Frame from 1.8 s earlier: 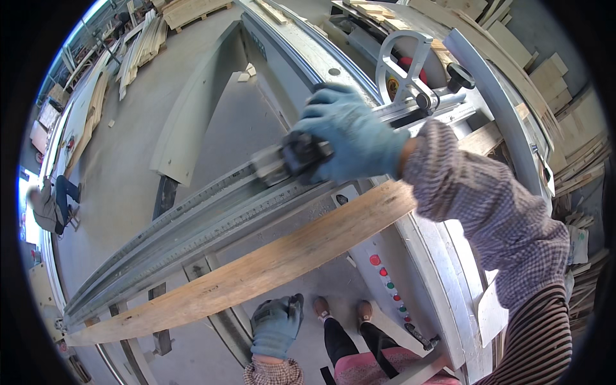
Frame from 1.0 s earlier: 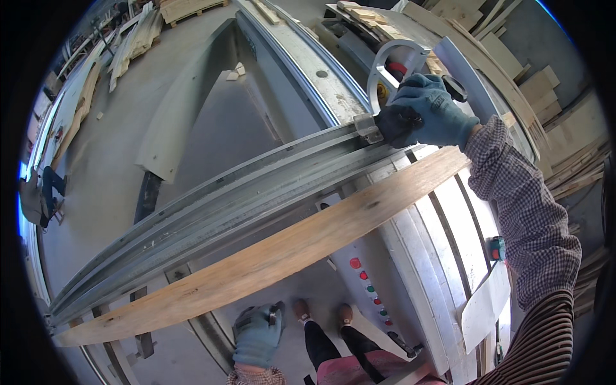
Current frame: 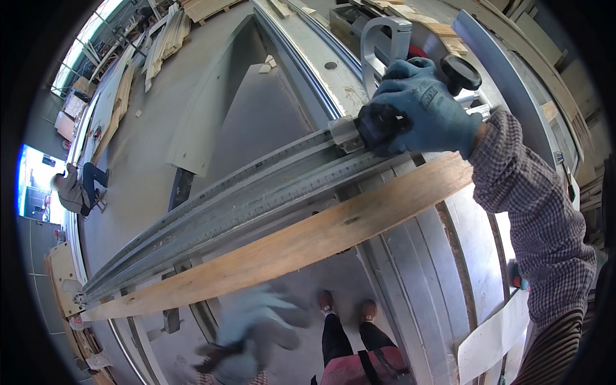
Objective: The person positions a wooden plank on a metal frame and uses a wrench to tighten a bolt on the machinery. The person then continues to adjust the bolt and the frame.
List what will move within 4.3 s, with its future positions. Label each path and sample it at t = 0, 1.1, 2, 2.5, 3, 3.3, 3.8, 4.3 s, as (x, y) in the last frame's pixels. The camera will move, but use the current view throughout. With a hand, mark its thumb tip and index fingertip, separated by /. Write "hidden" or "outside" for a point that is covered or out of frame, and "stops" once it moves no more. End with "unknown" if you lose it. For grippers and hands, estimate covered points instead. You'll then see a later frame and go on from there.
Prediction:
double open-ended wrench: (226, 352) (214, 192) (223, 190) (224, 190) (224, 190) (224, 189) (221, 191) (221, 193)
fence flip stop with metal loop and black knob: (397, 96) (384, 93) stops
left hand: (274, 323)/(293, 343) (230, 178)/(230, 166) (234, 179)/(235, 165) (234, 178)/(233, 164) (236, 176)/(237, 163) (234, 178)/(234, 165) (238, 175)/(239, 162) (242, 178)/(246, 174)

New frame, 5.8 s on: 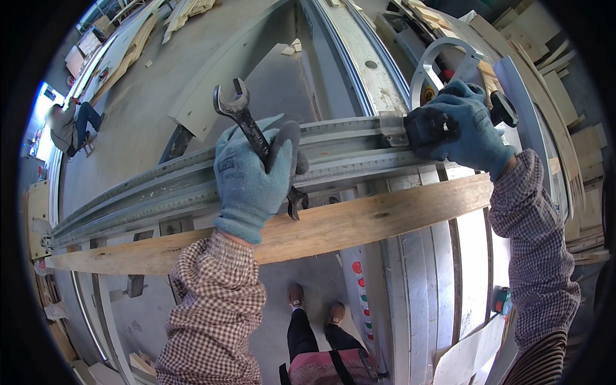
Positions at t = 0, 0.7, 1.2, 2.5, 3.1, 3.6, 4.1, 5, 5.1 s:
double open-ended wrench: (260, 146) (256, 149) (394, 200) (458, 161) (469, 176) (470, 146) (387, 166) (466, 143) (471, 150)
fence flip stop with metal loop and black knob: (441, 106) (441, 107) (487, 113) (430, 109) (433, 109) (434, 106) (429, 104) (436, 106) (436, 106)
left hand: (272, 142)/(276, 124) (283, 142)/(281, 133) (433, 211)/(433, 133) (395, 156)/(389, 113) (395, 150)/(392, 113) (390, 153)/(394, 112) (388, 146)/(391, 110) (395, 151)/(397, 110) (397, 152)/(397, 113)
right hand: (425, 148)/(422, 116) (424, 153)/(420, 114) (464, 277)/(436, 208) (472, 172)/(462, 182) (474, 205)/(464, 206) (474, 164)/(470, 157) (376, 182)/(359, 189) (481, 145)/(477, 159) (484, 151)/(481, 169)

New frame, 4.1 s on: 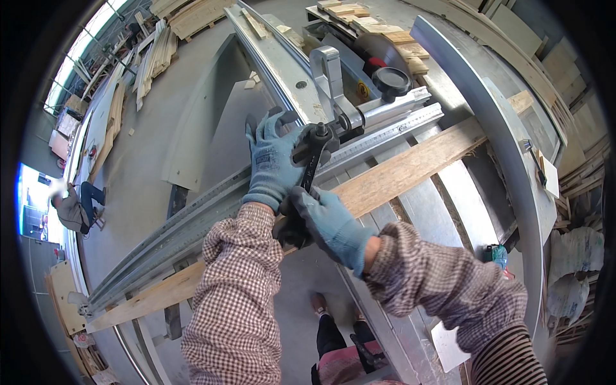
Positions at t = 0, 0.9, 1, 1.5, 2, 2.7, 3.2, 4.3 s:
double open-ended wrench: (308, 178) (380, 128) (384, 133) (364, 164) (369, 175) (385, 132) (304, 177) (372, 145)
left hand: (315, 159)/(307, 130) (321, 161)/(310, 128) (322, 161)/(312, 130) (316, 160)/(309, 127) (315, 164)/(306, 130) (319, 162)/(308, 131) (315, 158)/(308, 127) (323, 162)/(303, 112)
right hand: (299, 194)/(294, 202) (392, 125)/(399, 137) (396, 128)/(403, 145) (374, 170)/(374, 189) (374, 190)/(368, 205) (396, 129)/(400, 143) (306, 189)/(302, 199) (382, 141)/(392, 166)

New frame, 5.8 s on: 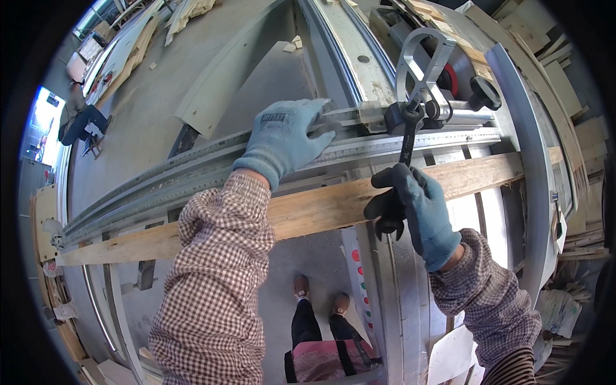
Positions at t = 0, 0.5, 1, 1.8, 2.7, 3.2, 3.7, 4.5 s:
double open-ended wrench: (404, 166) (441, 158) (302, 151) (315, 158) (310, 165) stops
left hand: (327, 135)/(323, 104) (338, 122)/(325, 106) (297, 91)/(308, 112) (309, 108)/(305, 113) (310, 115)/(301, 112) (317, 113)/(309, 111) (316, 113)/(305, 110) (314, 112)/(303, 113)
right hand: (405, 165)/(379, 183) (440, 171)/(414, 175) (302, 174)/(310, 169) (366, 189)/(364, 166) (413, 141)/(416, 134) (419, 140)/(422, 133) (419, 138)/(420, 131) (419, 138)/(425, 136)

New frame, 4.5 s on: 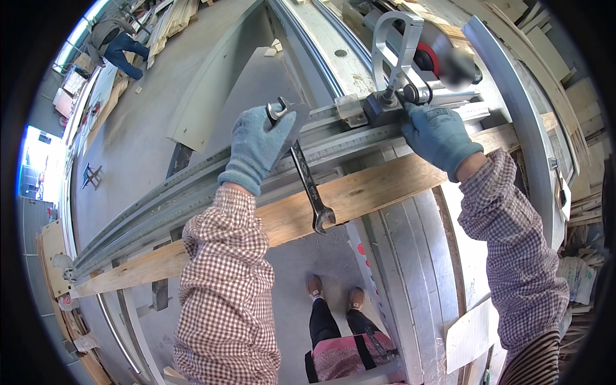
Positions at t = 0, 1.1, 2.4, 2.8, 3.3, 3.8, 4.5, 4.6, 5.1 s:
double open-ended wrench: (300, 166) (301, 166) (285, 153) (421, 161) (435, 121) (370, 147) (434, 113) (415, 144) (428, 140)
left hand: (294, 115)/(285, 117) (295, 117)/(284, 117) (283, 108)/(285, 100) (387, 138)/(358, 92) (367, 130)/(360, 94) (366, 130)/(356, 94) (364, 133)/(354, 96) (371, 134)/(362, 97) (369, 133)/(357, 96)

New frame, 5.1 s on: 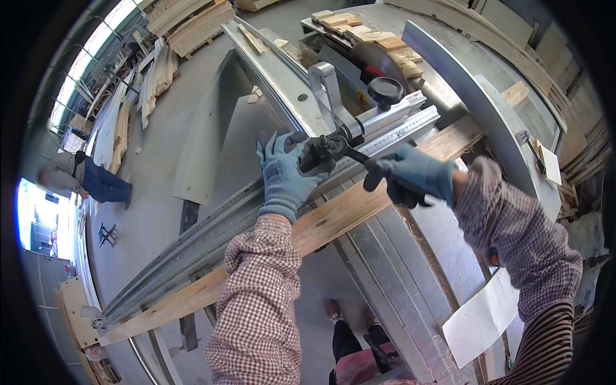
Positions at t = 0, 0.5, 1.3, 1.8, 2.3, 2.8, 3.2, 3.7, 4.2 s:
double open-ended wrench: (373, 166) (342, 182) (363, 166) (378, 165) (335, 186) (378, 153) (320, 186) (384, 154) (328, 188)
right hand: (369, 161)/(373, 184) (337, 178)/(326, 192) (355, 163)/(359, 181) (367, 158)/(372, 184) (332, 178)/(323, 196) (362, 147)/(373, 168) (321, 177)/(310, 196) (368, 150)/(381, 173) (325, 169)/(313, 193)

